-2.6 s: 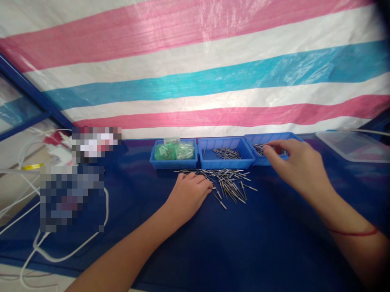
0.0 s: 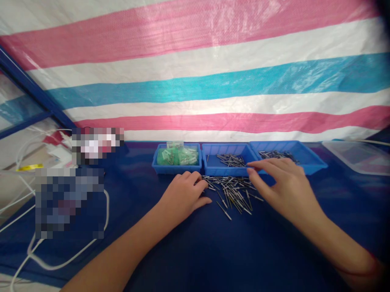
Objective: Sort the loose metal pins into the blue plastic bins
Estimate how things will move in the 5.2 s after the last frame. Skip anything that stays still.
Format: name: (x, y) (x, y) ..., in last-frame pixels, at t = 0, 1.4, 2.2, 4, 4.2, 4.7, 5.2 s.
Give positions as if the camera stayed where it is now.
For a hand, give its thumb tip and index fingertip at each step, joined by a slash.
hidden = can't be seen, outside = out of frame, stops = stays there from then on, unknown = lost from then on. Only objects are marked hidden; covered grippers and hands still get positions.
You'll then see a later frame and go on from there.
thin metal pin: hidden hidden hidden hidden (210, 180) (226, 190) (227, 197)
thin metal pin: hidden hidden hidden (203, 215) (211, 251) stops
left hand: (210, 202)/(205, 190) (224, 194)/(223, 183) (222, 191)/(221, 188) (202, 188)/(204, 189) (210, 185)/(216, 181) (224, 196)/(228, 188) (233, 203)/(229, 202)
right hand: (251, 172)/(248, 168) (226, 202)/(224, 210) (231, 195)/(228, 193) (236, 190)/(231, 189) (229, 197)/(226, 191) (233, 191)/(231, 192) (234, 199)/(231, 201)

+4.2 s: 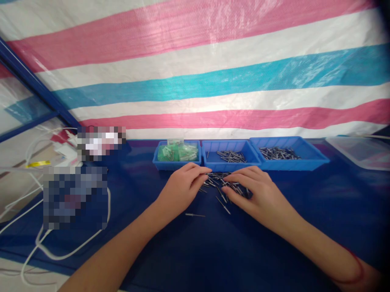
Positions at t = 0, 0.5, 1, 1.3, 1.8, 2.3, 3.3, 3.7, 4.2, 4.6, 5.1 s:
thin metal pin: (207, 174) (222, 182) (223, 189) (218, 186) (258, 147) hidden hidden hidden hidden hidden hidden
thin metal pin: (195, 215) (195, 215) (195, 215) (195, 215) (199, 210) (204, 206) (223, 191) (218, 186) (288, 138) hidden hidden
left hand: (207, 177)/(213, 174) (221, 188)/(225, 181) (229, 195)/(226, 194) (225, 191)/(220, 189) (206, 213)/(204, 196) (202, 207)/(199, 208) (233, 198)/(230, 197) (227, 191)/(219, 187) (212, 187)/(212, 185) (204, 186)/(204, 184) (207, 187)/(205, 187)
right hand: (226, 189)/(223, 184) (229, 183)/(227, 184) (230, 190)/(227, 192) (231, 188)/(226, 188) (266, 156)/(264, 160) (253, 165)/(253, 161) (228, 190)/(227, 194) (229, 188)/(226, 191) (295, 146)/(295, 149) (267, 157)/(265, 150) (233, 182)/(229, 180)

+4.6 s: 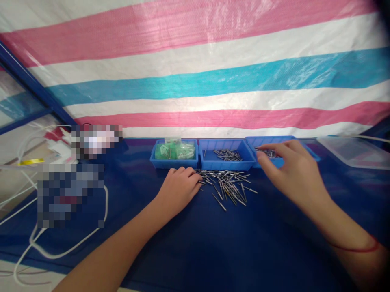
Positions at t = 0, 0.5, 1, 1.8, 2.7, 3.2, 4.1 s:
thin metal pin: hidden (203, 186) (216, 181) (216, 186) (250, 146) hidden hidden
thin metal pin: (220, 203) (220, 203) (220, 203) (220, 203) (220, 203) (220, 197) (219, 187)
left hand: (201, 184)/(200, 182) (203, 185)/(201, 184) (216, 182)/(216, 184) (225, 195)/(223, 198) (222, 197)/(225, 189) (223, 209)/(224, 209) (216, 187)/(219, 188)
right hand: (261, 155)/(260, 148) (228, 180)/(225, 178) (218, 189)/(215, 193) (220, 186)/(220, 190) (259, 155)/(257, 159) unknown

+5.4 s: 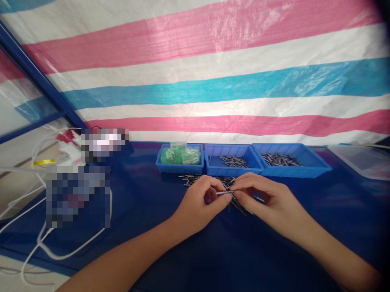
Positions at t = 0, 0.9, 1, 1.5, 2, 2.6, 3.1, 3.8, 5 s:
thin metal pin: hidden hidden hidden hidden (208, 196) (226, 195) (224, 195) (290, 152) hidden
left hand: (231, 198)/(225, 196) (214, 200)/(215, 198) (212, 199)/(214, 199) (210, 202)/(212, 197) (205, 198)/(206, 197) (230, 195)/(229, 196) (232, 201)/(227, 199) (217, 209)/(217, 203) (222, 195)/(223, 197)
right hand: (236, 193)/(231, 195) (273, 163)/(270, 157) (263, 168)/(262, 162) (235, 191)/(232, 187) (231, 194)/(229, 194) (229, 193)/(228, 196) (232, 196)/(228, 198) (300, 154)/(301, 158) (229, 197)/(225, 196)

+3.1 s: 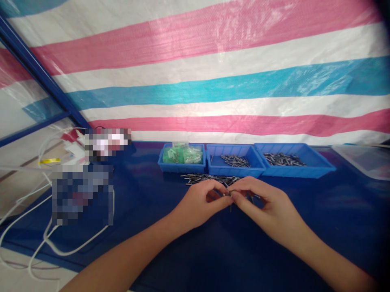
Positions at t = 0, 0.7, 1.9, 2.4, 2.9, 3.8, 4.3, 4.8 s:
thin metal pin: (226, 194) (293, 152) hidden hidden hidden hidden hidden hidden
left hand: (234, 199)/(229, 198) (219, 207)/(218, 201) (224, 193)/(224, 196) (236, 197)/(234, 200) (235, 199)/(227, 196) (216, 196)/(217, 195) (223, 187)/(224, 188) (231, 196)/(234, 196)
right hand: (234, 194)/(230, 196) (303, 153)/(304, 157) (231, 195)/(227, 194) (233, 192)/(230, 191) (233, 193)/(229, 191) (261, 169)/(263, 167) (231, 192)/(228, 195) (232, 191)/(233, 191)

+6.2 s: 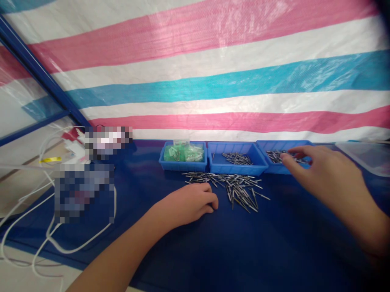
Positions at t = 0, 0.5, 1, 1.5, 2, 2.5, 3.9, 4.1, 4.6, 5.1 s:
thin metal pin: hidden (226, 191) (229, 188) (227, 191) (257, 159) hidden hidden hidden hidden hidden
thin metal pin: hidden hidden hidden hidden hidden hidden (233, 190) (226, 185) (252, 162) hidden
left hand: (213, 210)/(218, 211) (222, 195)/(232, 190) (232, 194)/(232, 191) (236, 196)/(227, 194) (224, 190)/(223, 183) (215, 188)/(216, 186) (238, 195)/(234, 193) (231, 190)/(227, 188) (217, 181)/(219, 178) (211, 188)/(212, 183)

